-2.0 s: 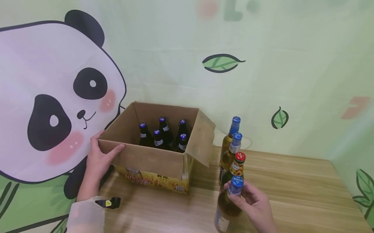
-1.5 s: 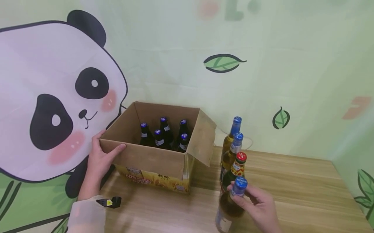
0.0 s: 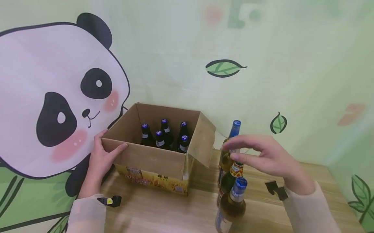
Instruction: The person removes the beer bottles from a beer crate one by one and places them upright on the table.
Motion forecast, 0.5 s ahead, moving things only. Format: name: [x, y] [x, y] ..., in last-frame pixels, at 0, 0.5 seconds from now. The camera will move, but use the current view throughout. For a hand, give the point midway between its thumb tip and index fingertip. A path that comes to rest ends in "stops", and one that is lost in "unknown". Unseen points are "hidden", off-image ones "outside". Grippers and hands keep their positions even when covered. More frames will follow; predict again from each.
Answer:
right hand: [223, 150] [163, 121]

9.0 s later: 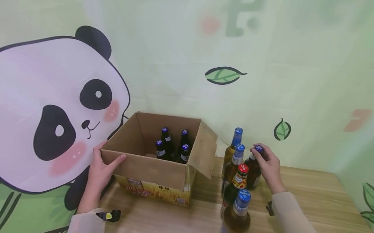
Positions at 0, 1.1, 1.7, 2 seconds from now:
right hand: [246, 145] [247, 146] [242, 116] [200, 108]

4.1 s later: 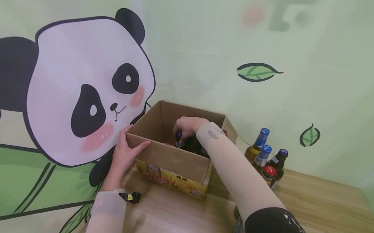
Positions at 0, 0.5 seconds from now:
dark brown beer bottle with purple-blue cap: [181, 142] [175, 135]
right hand: [176, 139] [172, 125]

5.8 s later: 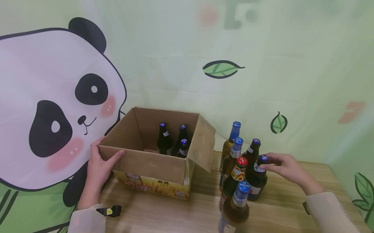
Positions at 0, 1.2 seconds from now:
right hand: [252, 159] [209, 126]

